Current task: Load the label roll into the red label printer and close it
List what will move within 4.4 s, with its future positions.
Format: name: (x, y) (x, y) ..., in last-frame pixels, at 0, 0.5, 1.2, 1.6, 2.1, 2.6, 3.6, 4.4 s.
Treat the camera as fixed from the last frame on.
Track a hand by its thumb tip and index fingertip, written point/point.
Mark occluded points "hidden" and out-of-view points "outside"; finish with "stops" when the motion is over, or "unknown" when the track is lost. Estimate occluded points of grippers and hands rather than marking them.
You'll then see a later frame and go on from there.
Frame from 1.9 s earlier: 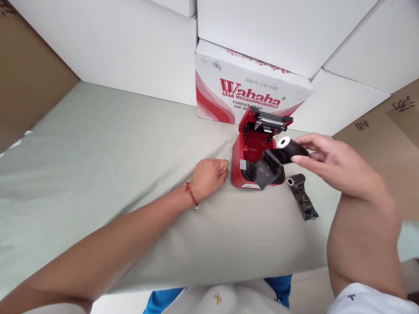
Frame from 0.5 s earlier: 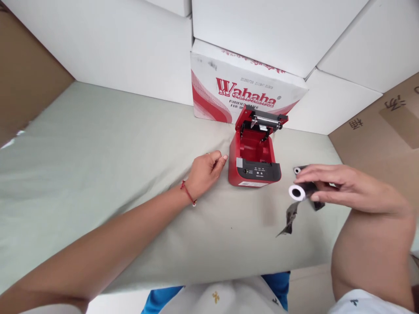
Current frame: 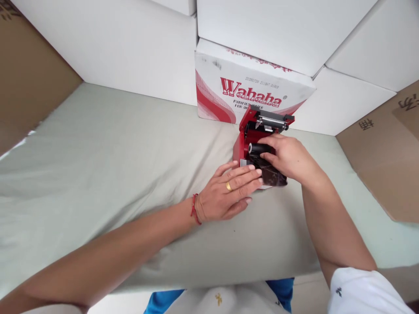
left hand: (248, 197)/(265, 180) (251, 198)/(267, 181) (244, 189)/(263, 184) (238, 183)/(256, 168) (220, 165)/(244, 151) (220, 166)/(243, 162) (230, 165)/(247, 165) (226, 169)/(246, 163)
right hand: (264, 152)/(255, 145) (260, 149)/(253, 142) (282, 139)/(270, 132) (284, 158)/(266, 166) (285, 160)/(266, 166) (287, 174)/(267, 182) (279, 177)/(268, 180) (260, 156)/(256, 154)

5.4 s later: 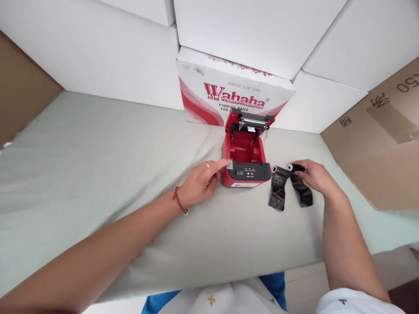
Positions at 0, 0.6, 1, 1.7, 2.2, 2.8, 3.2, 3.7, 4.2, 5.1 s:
black label roll: (298, 168) (280, 170) (270, 153) (242, 150) (237, 153) hidden hidden hidden hidden (238, 155)
left hand: (211, 175)/(231, 163) (213, 174)/(231, 163) (212, 174)/(231, 162) (226, 186)/(248, 179) (226, 186)/(247, 181) (224, 184)/(241, 174) (207, 170)/(229, 144) (211, 170)/(229, 166) (210, 168)/(235, 165) (213, 174)/(231, 164)
right hand: (297, 171)/(290, 166) (282, 171)/(272, 168) (273, 156)/(264, 147) (243, 148)/(237, 143) (254, 118)/(251, 109) (256, 166)/(246, 157) (257, 167)/(247, 158) (260, 180)/(247, 172) (259, 181)/(247, 175) (250, 151)/(246, 153)

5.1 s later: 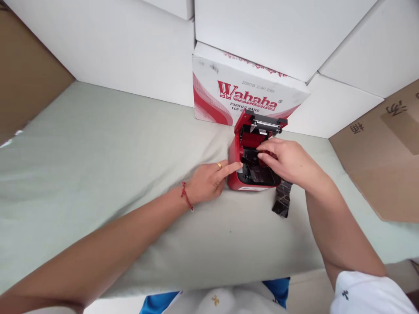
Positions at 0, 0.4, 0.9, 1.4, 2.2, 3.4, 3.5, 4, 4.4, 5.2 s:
black label roll: (251, 157) (250, 157) (315, 185) (305, 187) stops
black label roll: (285, 186) (285, 186) (285, 186) (289, 174) (244, 154) hidden hidden hidden hidden hidden
left hand: (221, 174)/(240, 165) (222, 174)/(242, 166) (221, 175)/(241, 165) (221, 176)/(241, 165) (233, 186)/(253, 182) (228, 182)/(250, 170) (222, 175)/(243, 155) (220, 169)/(243, 160) (224, 172)/(243, 167) (218, 171)/(239, 170)
right hand: (261, 153)/(255, 155) (255, 157)/(254, 154) (311, 184)/(310, 184) (285, 175)/(282, 167) (256, 154)/(248, 150) (271, 167)/(259, 160) (271, 167)/(260, 160) (273, 168)/(259, 161) (280, 183)/(262, 183) (277, 180)/(262, 184)

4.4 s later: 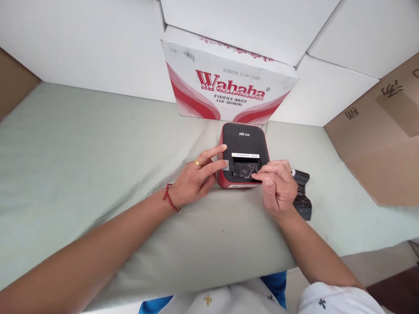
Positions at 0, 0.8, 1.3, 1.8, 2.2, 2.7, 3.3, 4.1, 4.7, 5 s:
black label roll: (301, 178) (301, 178) (301, 178) (301, 178) (301, 178) (301, 178) (299, 175) (246, 148) (242, 149) (240, 149)
black label roll: hidden hidden (238, 154) (240, 151) (241, 146) (282, 168) (265, 187) stops
right hand: (267, 178)/(250, 180) (265, 176)/(251, 180) (264, 175)/(249, 182) (249, 148)/(243, 147) (246, 152)/(246, 147) (283, 167)/(282, 165) (299, 179)/(291, 173) (253, 152)/(244, 146) (246, 149)/(240, 147) (244, 145)/(236, 141)

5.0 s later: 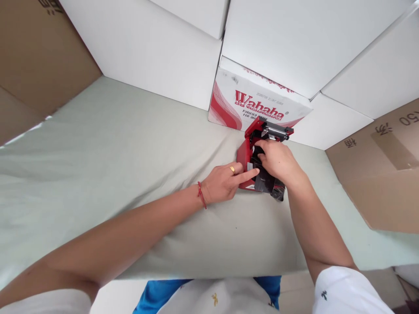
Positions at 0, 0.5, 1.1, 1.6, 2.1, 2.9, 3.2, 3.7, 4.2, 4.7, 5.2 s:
black label roll: (258, 157) (259, 159) (259, 159) (259, 159) (259, 159) (259, 159) (259, 159) (257, 158) (319, 173) (311, 194) (311, 194)
black label roll: (278, 191) (278, 191) (278, 191) (278, 191) (278, 191) (278, 191) (278, 191) (278, 191) (278, 191) (285, 171) (287, 166)
left hand: (235, 178)/(257, 171) (238, 178)/(256, 176) (238, 178)/(258, 175) (233, 173)/(259, 163) (236, 175)/(255, 165) (227, 171)/(249, 169) (227, 170)/(249, 168) (231, 173)/(250, 165) stops
right hand: (263, 154)/(254, 150) (277, 137)/(269, 135) (286, 163)/(275, 155) (281, 172)/(273, 161) (280, 177)/(272, 166) (281, 185)/(267, 180) (282, 172)/(271, 177) (258, 161)/(257, 159) (312, 177)/(307, 177) (287, 174)/(285, 166) (288, 169)/(282, 159)

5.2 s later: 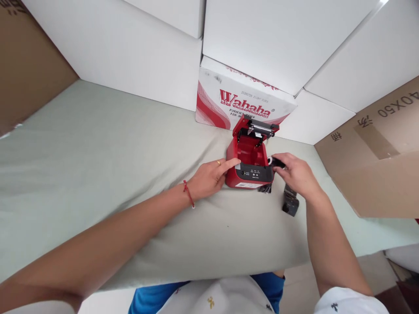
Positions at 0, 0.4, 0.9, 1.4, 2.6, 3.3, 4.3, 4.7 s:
black label roll: (276, 162) (269, 153) (249, 151) (247, 157) hidden hidden (249, 157) (285, 151)
left hand: (220, 172)/(239, 161) (218, 171)/(238, 159) (230, 181)/(249, 175) (230, 187)/(252, 184) (222, 171)/(240, 166) (218, 171)/(239, 167) (219, 175)/(241, 162) (218, 175)/(240, 162)
right hand: (278, 165)/(272, 156) (269, 158)/(262, 149) (250, 151)/(241, 145) (264, 134)/(259, 124) (262, 177)/(252, 174) (259, 178)/(251, 181) (252, 160)/(248, 157) (282, 160)/(280, 150)

